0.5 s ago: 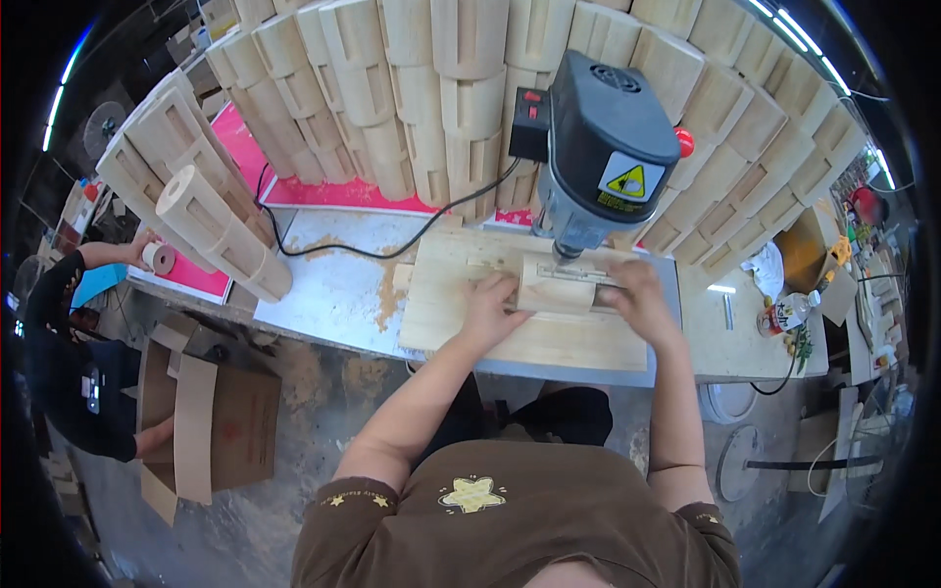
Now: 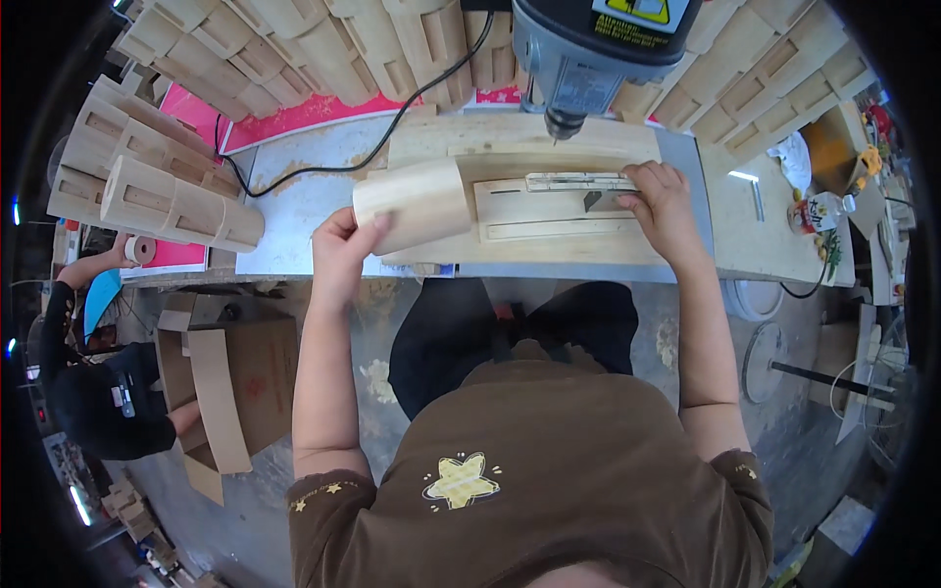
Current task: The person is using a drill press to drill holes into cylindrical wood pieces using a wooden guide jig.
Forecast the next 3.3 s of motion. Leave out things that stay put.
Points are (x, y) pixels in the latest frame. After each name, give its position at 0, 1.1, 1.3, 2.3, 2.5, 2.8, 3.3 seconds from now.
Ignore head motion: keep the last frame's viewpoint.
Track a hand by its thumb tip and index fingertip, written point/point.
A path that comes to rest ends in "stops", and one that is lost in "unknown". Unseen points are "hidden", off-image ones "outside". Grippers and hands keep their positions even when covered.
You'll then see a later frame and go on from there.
hollow wooden cylinder: (413, 206) (545, 170) (529, 172) (516, 178) (517, 178) (518, 178) (559, 176)
wooden guide jig: (570, 203) (601, 168) (586, 172) (586, 179) (586, 180) (587, 180) (624, 179)
left hand: (392, 216)/(388, 213) (519, 227)/(494, 174) (504, 215)/(481, 169) (493, 216)/(477, 174) unknown
right hand: (623, 198)/(625, 174) (610, 179)/(613, 147) (597, 176)/(600, 143) (677, 148)/(673, 138) (640, 168)/(641, 152) (656, 164)/(656, 152) unknown

